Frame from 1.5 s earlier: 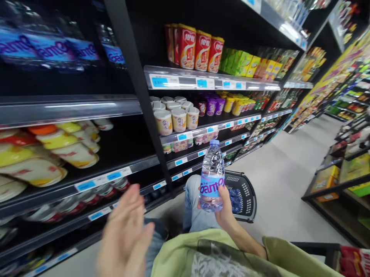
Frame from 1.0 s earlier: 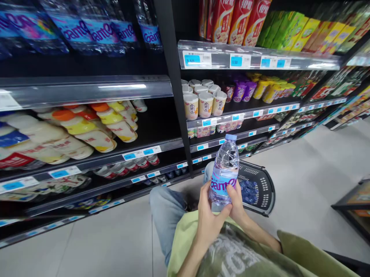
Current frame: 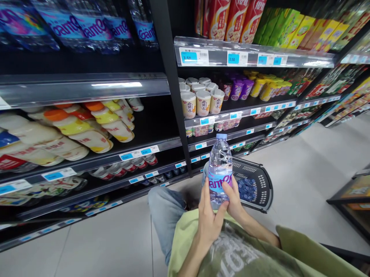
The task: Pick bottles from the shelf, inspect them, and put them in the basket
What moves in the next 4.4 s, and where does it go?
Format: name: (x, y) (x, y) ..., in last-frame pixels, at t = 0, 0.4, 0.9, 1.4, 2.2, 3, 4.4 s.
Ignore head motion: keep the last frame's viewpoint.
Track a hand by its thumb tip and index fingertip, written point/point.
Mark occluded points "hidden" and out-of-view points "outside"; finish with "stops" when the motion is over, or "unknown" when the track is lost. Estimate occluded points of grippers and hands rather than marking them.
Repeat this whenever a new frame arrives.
small Ganten water bottle with blue cap: (220, 173) (220, 173) (220, 173) (217, 175) (226, 183) (223, 193) (253, 183)
left hand: (222, 199)/(207, 179) (223, 199)/(208, 178) (222, 197)/(208, 178) (211, 200)/(205, 179) (231, 203)/(216, 187) (224, 210)/(213, 195) (228, 185)/(231, 186)
right hand: (221, 182)/(219, 169) (221, 181)/(219, 169) (221, 181)/(219, 169) (229, 175)/(222, 168) (233, 168)/(233, 164) (229, 170)/(229, 176) (255, 180)/(257, 182)

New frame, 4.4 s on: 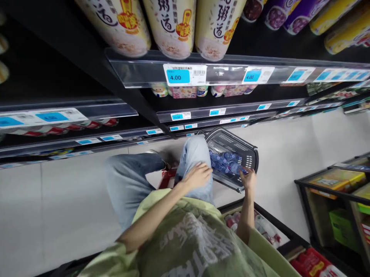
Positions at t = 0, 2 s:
small Ganten water bottle with blue cap: (237, 169) (226, 157)
left hand: (208, 174)/(211, 176) (209, 141)/(210, 143)
right hand: (240, 169)/(242, 169) (224, 149)/(223, 151)

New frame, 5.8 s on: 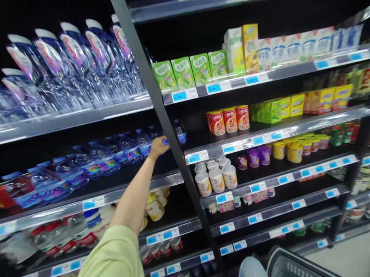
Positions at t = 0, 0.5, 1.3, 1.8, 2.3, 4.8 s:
small Ganten water bottle with blue cap: (163, 144) (164, 144) outside outside outside outside
left hand: (170, 144)/(169, 142) (168, 144)/(167, 145) (194, 248)/(184, 264) unknown

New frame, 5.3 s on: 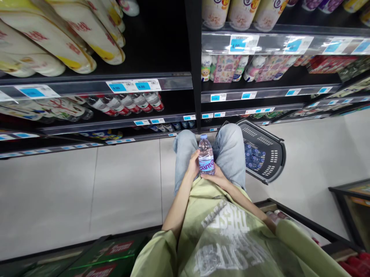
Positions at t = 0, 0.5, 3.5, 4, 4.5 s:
small Ganten water bottle with blue cap: (206, 157) (206, 158) (211, 166) (209, 166) (207, 167)

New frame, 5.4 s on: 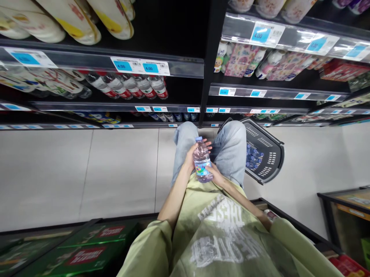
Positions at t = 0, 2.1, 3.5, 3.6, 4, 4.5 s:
small Ganten water bottle with blue cap: (202, 161) (198, 182) (269, 141) (266, 143) (252, 141) (242, 143)
left hand: (199, 143)/(205, 139) (200, 181)/(204, 164) (168, 161)/(179, 155) (164, 162)/(175, 155) (158, 161)/(172, 155) (158, 160)/(173, 156)

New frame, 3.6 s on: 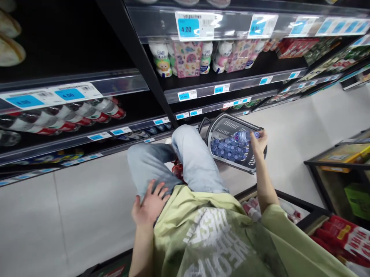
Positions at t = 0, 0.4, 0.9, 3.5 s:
small Ganten water bottle with blue cap: (245, 137) (233, 136) (226, 139) hidden
left hand: (137, 196)/(152, 180) (132, 195)/(150, 180) (132, 194)/(152, 180) (88, 158)/(89, 147)
right hand: (250, 130)/(255, 134) (235, 131)/(238, 131) (225, 136)/(226, 136) (176, 133)/(173, 133)

